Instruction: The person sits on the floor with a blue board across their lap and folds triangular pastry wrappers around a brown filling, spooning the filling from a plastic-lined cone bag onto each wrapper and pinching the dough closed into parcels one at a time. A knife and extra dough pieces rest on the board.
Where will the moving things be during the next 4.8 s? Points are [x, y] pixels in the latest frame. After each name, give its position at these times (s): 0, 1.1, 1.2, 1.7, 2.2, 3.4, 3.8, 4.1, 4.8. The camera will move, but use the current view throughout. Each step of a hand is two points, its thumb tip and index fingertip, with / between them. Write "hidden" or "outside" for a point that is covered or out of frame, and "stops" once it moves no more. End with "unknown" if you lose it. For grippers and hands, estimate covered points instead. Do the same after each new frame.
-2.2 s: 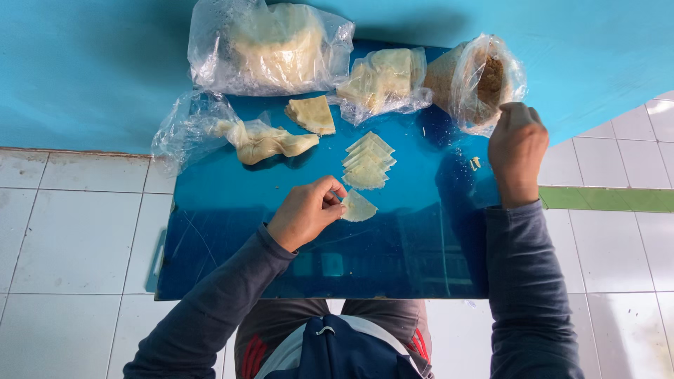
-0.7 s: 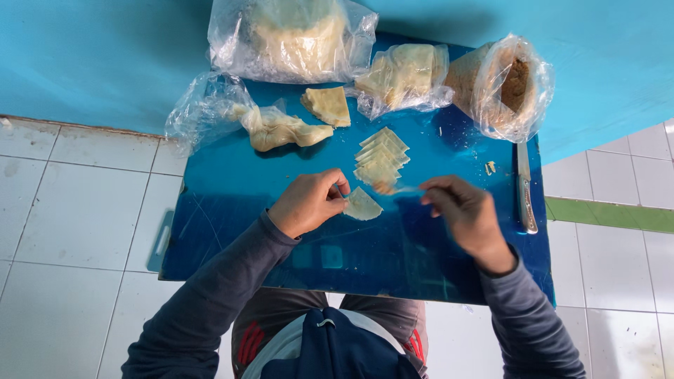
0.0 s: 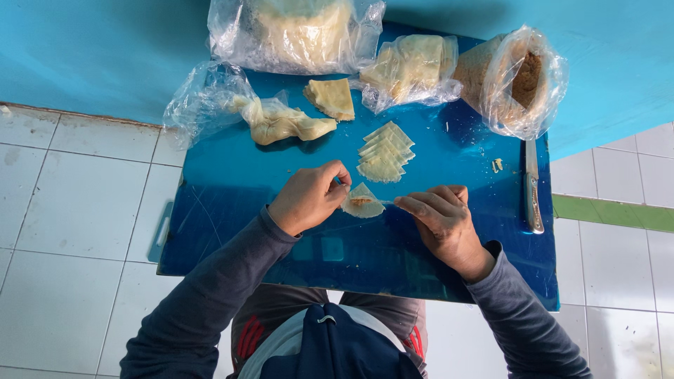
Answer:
small clear plastic spoon: [374, 202] [535, 98] hidden hidden hidden hidden hidden hidden hidden
left hand: [349, 191]/[346, 184] [354, 188]/[351, 179] [355, 189]/[352, 180] [355, 190]/[351, 183] [354, 191]/[351, 184] [361, 208]/[357, 194] [358, 209]/[355, 202] stops
right hand: [406, 212]/[399, 201] [559, 114]/[557, 104] [536, 123]/[549, 103] [400, 227]/[383, 230] [398, 221]/[378, 215] [375, 214]/[375, 201] [371, 217]/[371, 205] [367, 226]/[366, 212] [371, 219]/[369, 206]

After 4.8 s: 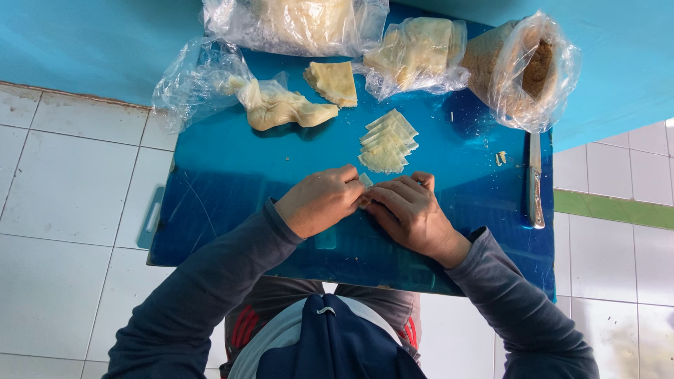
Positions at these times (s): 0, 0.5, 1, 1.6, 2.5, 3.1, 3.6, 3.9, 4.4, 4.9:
left hand: [360, 204]/[354, 197] [360, 198]/[359, 192] [361, 196]/[360, 181] [362, 199]/[358, 185] [364, 201]/[362, 188] [359, 204]/[354, 195] [357, 203]/[356, 192] [360, 201]/[358, 191] [355, 204]/[350, 198] [359, 200]/[354, 190]

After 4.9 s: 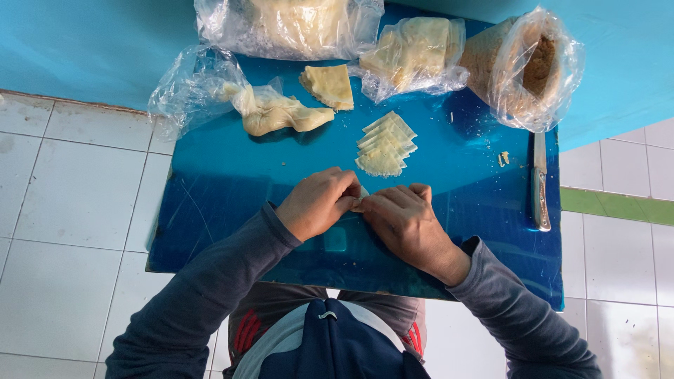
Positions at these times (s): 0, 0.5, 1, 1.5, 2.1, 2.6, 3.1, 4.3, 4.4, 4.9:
triangular pastry wrapper: [359, 201] [360, 197] [357, 197] [358, 196] [358, 194] [358, 183] [369, 185] hidden hidden hidden
left hand: [359, 204]/[354, 194] [358, 208]/[351, 199] [355, 206]/[347, 189] [357, 201]/[347, 194] [354, 199]/[343, 194] [352, 195]/[349, 184] [359, 188]/[357, 178] [366, 156]/[358, 152] [365, 154]/[357, 150] [359, 162]/[349, 158]
right hand: [364, 217]/[362, 207] [364, 207]/[362, 201] [362, 208]/[366, 201] [363, 208]/[364, 200] [372, 210]/[363, 189] [375, 200]/[361, 173] [370, 199]/[374, 176] [355, 262]/[354, 244] [366, 273]/[366, 263] [429, 216]/[426, 197]

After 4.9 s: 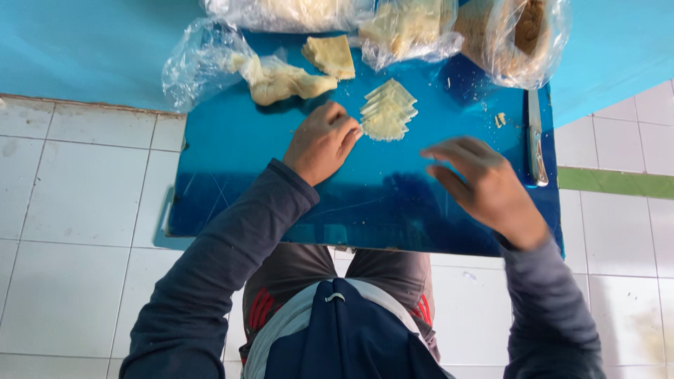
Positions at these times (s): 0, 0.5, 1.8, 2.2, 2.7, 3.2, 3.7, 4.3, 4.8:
small clear plastic spoon: hidden hidden hidden hidden [521, 56] [523, 54] [518, 54] [535, 42] [400, 142]
triangular pastry wrapper: [383, 126] [381, 118] [376, 159] [373, 164] stops
left hand: [362, 131]/[352, 128] [360, 144]/[367, 131] [360, 144]/[364, 142] [362, 159]/[356, 158] [356, 163]/[350, 161] stops
right hand: [432, 174]/[429, 156] [374, 146]/[379, 130] [392, 161]/[383, 151] [573, 62]/[570, 54] [534, 52]/[536, 45] [542, 50]/[538, 43] [530, 55]/[528, 52] [566, 57]/[561, 49] [436, 145]/[430, 138]

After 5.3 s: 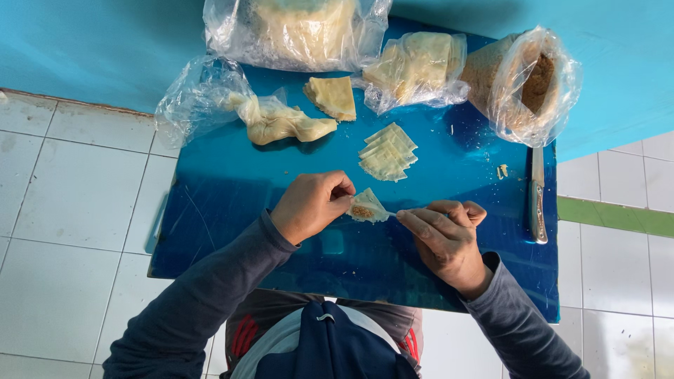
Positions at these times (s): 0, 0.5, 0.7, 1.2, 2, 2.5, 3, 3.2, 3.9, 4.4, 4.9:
small clear plastic spoon: [375, 212] [487, 147] [545, 100] hidden hidden hidden hidden hidden hidden hidden hidden
left hand: [353, 201]/[349, 195] [355, 199]/[352, 193] [358, 200]/[354, 193] [361, 212]/[356, 200] [362, 216]/[358, 204] [359, 222]/[357, 212] [363, 219]/[360, 213] [362, 219]/[359, 211] [364, 226]/[361, 211] [366, 217]/[358, 207] [366, 211]/[358, 203]
right hand: [407, 222]/[400, 214] [526, 186]/[525, 186] [571, 132]/[566, 120] [390, 222]/[386, 203] [373, 219]/[371, 206] [373, 224]/[365, 208] [371, 217]/[371, 209] [373, 219]/[374, 211] [371, 222]/[367, 213] [374, 220]/[375, 214] [375, 219]/[375, 214]

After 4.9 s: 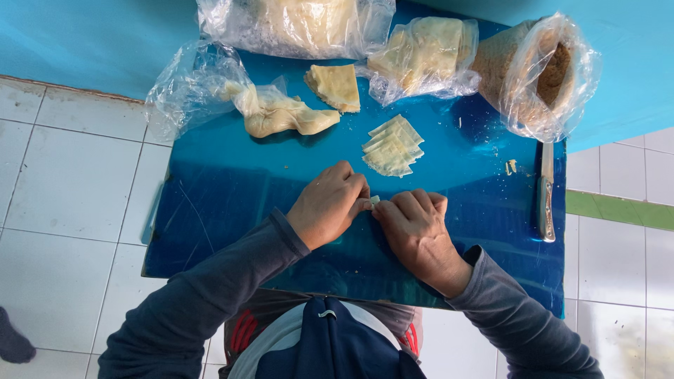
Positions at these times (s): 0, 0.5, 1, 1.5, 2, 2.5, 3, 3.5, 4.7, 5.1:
triangular pastry wrapper: [372, 202] [371, 204] [372, 199] [372, 191] [376, 189] [338, 342] hidden hidden hidden hidden
triangular pastry wrapper: [386, 161] [386, 161] [386, 161] [386, 161] [386, 161] [386, 161] [386, 161] [386, 161] [422, 146] [379, 178]
left hand: [368, 206]/[360, 198] [367, 208]/[361, 201] [369, 197]/[364, 191] [372, 201]/[364, 188] [378, 192]/[371, 185] [378, 167]/[365, 160] [372, 161]/[357, 156] [373, 159]/[363, 148] [370, 163]/[370, 150] [367, 158]/[368, 159]
right hand: [377, 215]/[378, 209] [373, 213]/[382, 205] [386, 209]/[379, 197] [381, 207]/[379, 181] [380, 196]/[384, 184] [342, 354]/[337, 334] [360, 280]/[356, 265] [398, 204]/[396, 186] [427, 134]/[426, 129] [380, 190]/[382, 185]

